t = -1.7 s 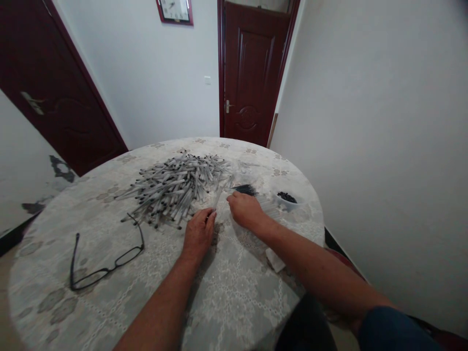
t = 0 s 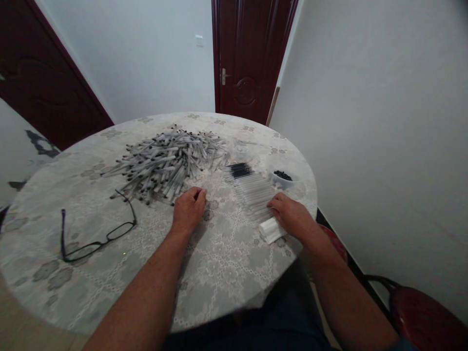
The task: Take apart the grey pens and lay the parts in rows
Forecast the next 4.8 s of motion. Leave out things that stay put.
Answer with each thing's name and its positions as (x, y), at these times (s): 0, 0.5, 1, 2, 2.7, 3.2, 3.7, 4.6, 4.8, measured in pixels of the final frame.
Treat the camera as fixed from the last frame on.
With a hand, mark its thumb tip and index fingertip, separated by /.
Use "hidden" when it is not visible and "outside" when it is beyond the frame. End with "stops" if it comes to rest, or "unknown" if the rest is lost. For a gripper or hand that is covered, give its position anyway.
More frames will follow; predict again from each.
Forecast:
translucent grey pen barrel: (260, 210) (255, 211) (265, 218) stops
left hand: (205, 191)/(207, 197) (184, 186)/(189, 186) (157, 187)/(160, 179) (167, 190)/(162, 178) (190, 196)/(182, 192) (198, 194)/(197, 189) (203, 199)/(206, 194) (195, 182)/(197, 184) (199, 184)/(201, 185)
right hand: (273, 209)/(268, 209) (264, 212)/(257, 212) (196, 211)/(187, 203) (191, 201)/(191, 200) (205, 210)/(206, 205) (219, 200)/(216, 200) (226, 189)/(224, 186) (222, 184)/(217, 197) (217, 186)/(215, 202)

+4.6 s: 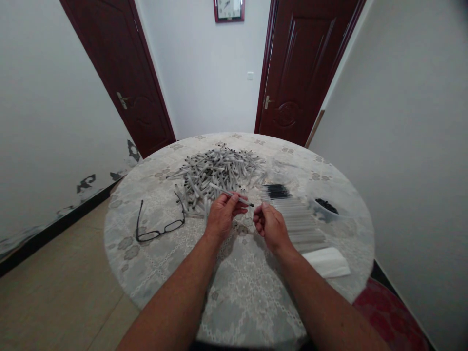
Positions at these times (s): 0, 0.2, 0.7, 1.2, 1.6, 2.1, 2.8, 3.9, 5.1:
grey pen: (233, 197) (234, 197) (232, 197) (229, 198) (206, 189) (204, 188) (215, 189) (243, 202) (223, 187)
left hand: (239, 196)/(239, 197) (242, 198)/(242, 199) (239, 196)/(240, 201) (236, 195)/(238, 200) (213, 186)/(215, 190) (204, 184)/(207, 189) (220, 187)/(221, 192) (248, 200)/(246, 202) (228, 190)/(228, 194)
right hand: (263, 202)/(255, 213) (257, 203)/(253, 217) (251, 211)/(251, 214) (254, 210)/(250, 219) (244, 227)/(240, 222) (221, 238)/(215, 233) (237, 228)/(236, 226) (252, 215)/(250, 210) (248, 239)/(244, 239)

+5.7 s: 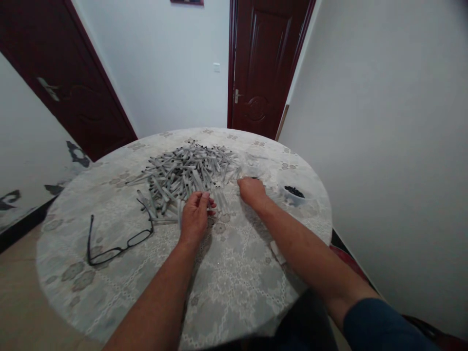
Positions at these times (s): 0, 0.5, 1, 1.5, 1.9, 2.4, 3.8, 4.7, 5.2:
grey pen: (200, 186) (223, 196) (219, 195) (216, 198) (214, 200) (216, 200) (213, 200) (238, 209) (273, 210)
left hand: (210, 194)/(210, 198) (226, 203)/(229, 208) (218, 198)/(219, 195) (217, 196)/(222, 200) (217, 196)/(221, 201) (216, 196)/(219, 200) (214, 194)/(216, 203) (240, 218)/(241, 221) (220, 206)/(222, 207)
right hand: (244, 186)/(242, 188) (243, 182)/(240, 180) (232, 201)/(232, 202) (226, 206)/(229, 211) (226, 207)/(227, 213) (227, 206)/(226, 210) (243, 203)/(241, 204) (250, 211)/(241, 208) (283, 211)/(278, 209)

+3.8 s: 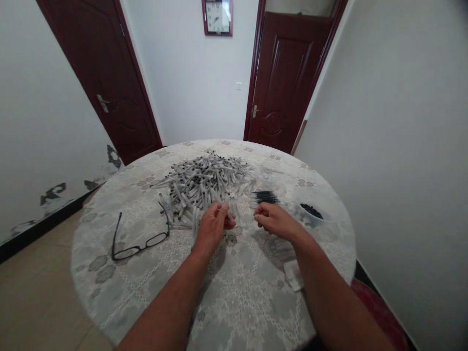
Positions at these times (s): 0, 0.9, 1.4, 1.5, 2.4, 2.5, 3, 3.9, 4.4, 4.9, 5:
grey pen: (228, 211) (252, 222) (287, 227) (288, 234) hidden hidden hidden hidden hidden hidden hidden
left hand: (229, 205)/(230, 214) (253, 232)/(254, 235) (233, 217)/(235, 219) (233, 220)/(235, 219) (226, 220)/(228, 218) (226, 220)/(228, 217) (227, 219)/(229, 218) (229, 205)/(230, 208) (229, 205)/(231, 207) (229, 204)/(231, 210) (230, 205)/(231, 211)
right hand: (256, 217)/(254, 218) (263, 226)/(254, 221) (299, 230)/(293, 228) (301, 234)/(294, 231) (263, 234)/(253, 229) (250, 232)/(242, 225) (246, 232)/(242, 230) (238, 222)/(234, 223) (239, 221)/(233, 220) (239, 222)/(233, 223) (238, 224)/(232, 225)

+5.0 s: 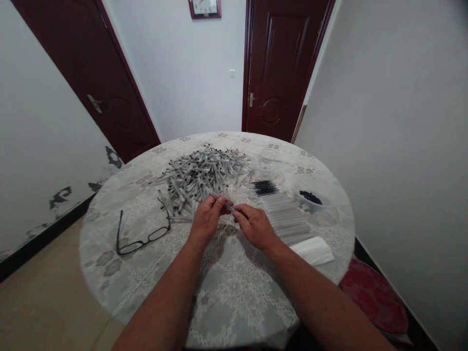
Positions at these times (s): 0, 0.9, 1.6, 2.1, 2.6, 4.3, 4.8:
grey pen: (224, 203) (221, 206) (239, 199) (232, 198) (220, 202) stops
left hand: (225, 197)/(228, 202) (222, 195)/(227, 199) (235, 204)/(239, 211) (229, 202)/(230, 196) (233, 201)/(235, 202) stops
right hand: (235, 214)/(229, 216) (249, 222)/(245, 223) (262, 187)/(258, 193) (254, 193)/(255, 206) (245, 201)/(246, 213) unknown

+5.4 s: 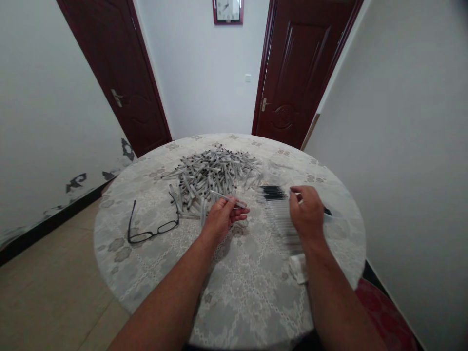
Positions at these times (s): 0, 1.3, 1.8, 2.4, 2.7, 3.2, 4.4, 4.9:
grey pen: (228, 199) (217, 195) (237, 203) (239, 203) (237, 201) (233, 201) (250, 201) (253, 207)
black ink refill: (284, 189) (259, 192) (256, 207) (256, 207) (260, 204) (267, 186) hidden hidden
left hand: (238, 197)/(237, 202) (224, 191)/(225, 195) (248, 205)/(251, 208) (250, 207)/(253, 212) (245, 203)/(249, 207) (241, 201)/(240, 208) (251, 214)/(250, 213) (251, 215)/(251, 215)
right hand: (294, 194)/(290, 191) (275, 197)/(274, 199) (262, 206)/(263, 204) (258, 209)/(257, 208) (268, 200)/(268, 199) (275, 188)/(274, 188) (263, 198)/(261, 188) (263, 203)/(262, 200)

